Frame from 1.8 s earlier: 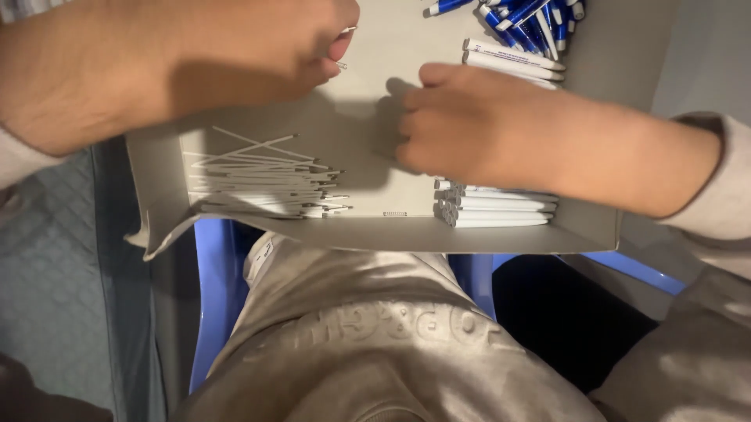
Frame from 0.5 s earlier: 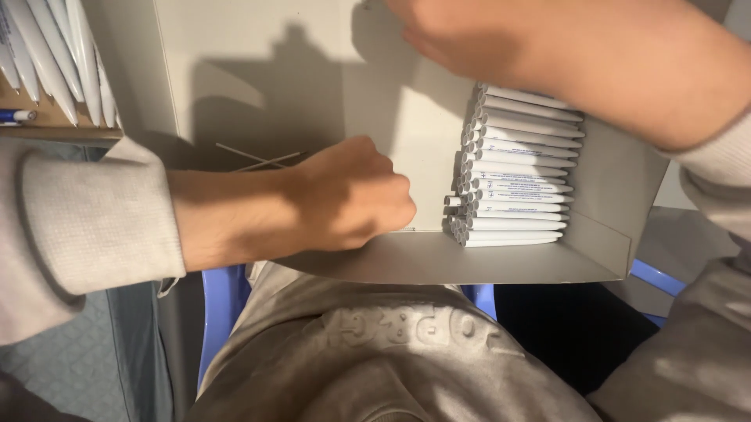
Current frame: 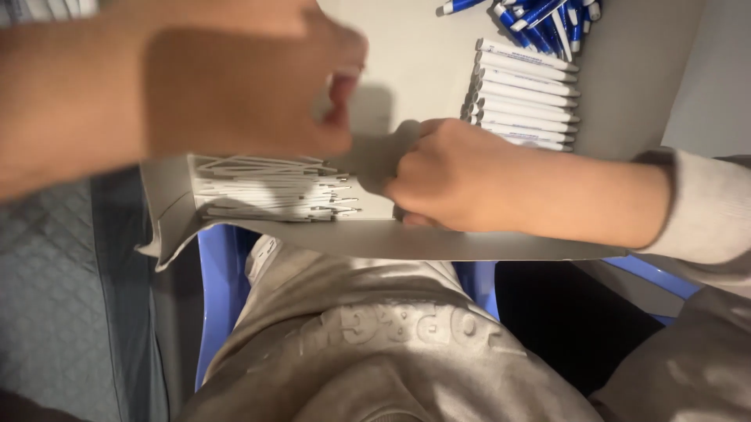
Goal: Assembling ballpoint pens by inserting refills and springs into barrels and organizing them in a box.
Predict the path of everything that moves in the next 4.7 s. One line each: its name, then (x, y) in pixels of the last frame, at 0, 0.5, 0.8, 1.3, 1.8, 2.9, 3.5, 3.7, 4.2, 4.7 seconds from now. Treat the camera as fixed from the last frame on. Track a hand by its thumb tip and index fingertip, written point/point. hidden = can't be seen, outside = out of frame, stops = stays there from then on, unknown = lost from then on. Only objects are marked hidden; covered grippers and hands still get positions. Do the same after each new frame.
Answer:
thin white ink refill: hidden hidden outside (286, 15) (333, 50) (402, 77) (390, 71) (417, 50) (347, 52) (348, 74)
small metal spring: hidden hidden hidden hidden hidden (462, 96) (437, 101) (442, 74) (405, 73) (398, 94)
left hand: (339, 118)/(326, 108) (280, 40)/(278, 9) (289, 56)/(279, 37) (324, 61)/(329, 59) (420, 27)/(416, 33) (402, 90)/(338, 120) (423, 92)/(398, 80) (405, 63)/(396, 39) (354, 59)/(348, 58) (348, 77)/(346, 66)
right hand: (426, 199)/(401, 194) (413, 187)/(417, 184) (401, 95)/(424, 92) (428, 18)/(438, 13) (417, 48)/(424, 61) (468, 74)/(490, 95) (454, 84)/(458, 97) (471, 61)/(485, 71) (503, 115)/(482, 102) (518, 100)/(506, 86)

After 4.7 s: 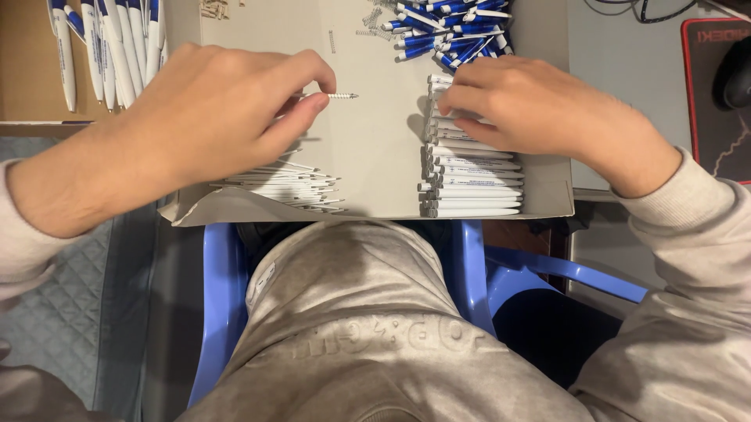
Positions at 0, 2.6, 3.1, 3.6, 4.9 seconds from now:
right hand: (460, 119)/(449, 110) (382, 147)/(374, 141) (382, 147)/(374, 141) (381, 145)/(373, 143) (384, 137)/(414, 134)

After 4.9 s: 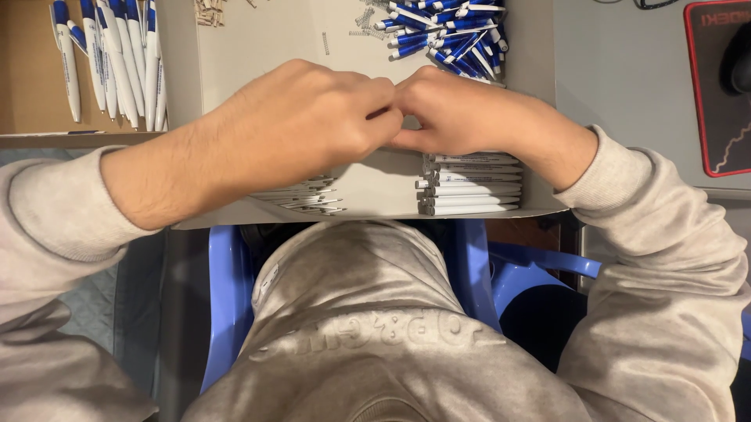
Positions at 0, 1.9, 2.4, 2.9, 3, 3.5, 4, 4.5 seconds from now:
white pen barrel: hidden (377, 128) (373, 125) (376, 120) (376, 122) (381, 119) (382, 117) (351, 105)
blue and white pen top with clip: hidden hidden hidden (416, 38) (409, 66) (391, 90) (400, 91) (409, 100)
left hand: (337, 109)/(353, 125) (383, 123)/(388, 116) (379, 129)/(381, 116) (381, 127)/(385, 113) (382, 125)/(378, 124) (381, 127)/(375, 134) (379, 124)/(376, 122) (347, 116)/(348, 105)

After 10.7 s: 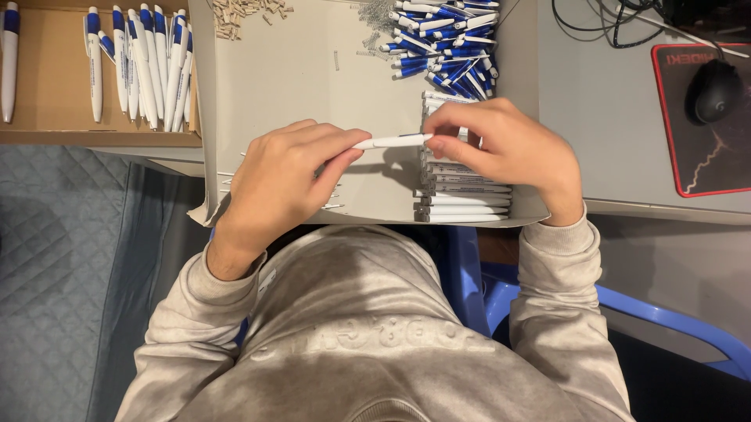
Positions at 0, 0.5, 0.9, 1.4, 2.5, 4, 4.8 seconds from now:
white pen barrel: (364, 144) (367, 147) (366, 150) (366, 148) (370, 151) (105, 91) (123, 90)
blue and white pen top with clip: (411, 140) (413, 141) (413, 146) (413, 145) (416, 147) hidden (98, 28)
thin white ink refill: hidden hidden hidden hidden hidden (269, 169) (290, 161)
left hand: (356, 150)/(367, 143) (356, 153)/(367, 143) (359, 155)/(368, 147) (358, 156)/(367, 146) (360, 157)/(370, 150) (125, 57)/(95, 50) (274, 159)/(269, 160)
right hand: (433, 143)/(430, 139) (435, 136)/(439, 156) (433, 143)/(437, 155) (433, 142)/(440, 158) (433, 151)/(438, 158) (433, 159)/(429, 161) (432, 162)/(429, 164)

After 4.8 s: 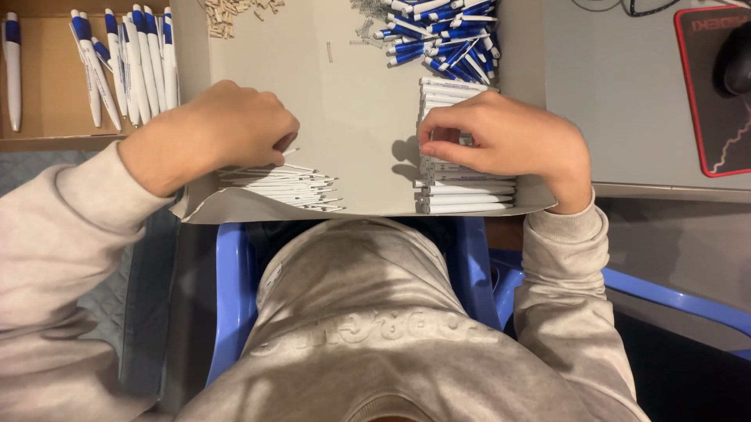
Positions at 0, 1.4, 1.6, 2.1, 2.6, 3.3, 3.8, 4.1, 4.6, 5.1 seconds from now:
thin white ink refill: (285, 154) (364, 43) (410, 97) (422, 108) (405, 82) (400, 107) (399, 107) (399, 106) (407, 114) (361, 106)
small metal spring: hidden hidden hidden hidden hidden (429, 106) (423, 108) (425, 105) (422, 115) (371, 104)
left hand: (270, 152)/(265, 153) (351, 70)/(360, 64) (404, 113)/(402, 89) (420, 122)/(409, 102) (406, 99)/(394, 92) (384, 113)/(383, 122) (386, 112)/(384, 120) (382, 111)/(385, 119) (417, 124)/(403, 110) (348, 112)/(356, 98)
right hand: (428, 149)/(427, 151) (429, 137)/(421, 122) (429, 139)/(416, 115) (433, 123)/(441, 134) (459, 101)/(452, 103) (448, 108)/(443, 110) (446, 109)/(437, 113) (444, 105)/(441, 111) (433, 118)/(432, 119) (446, 136)/(431, 138)

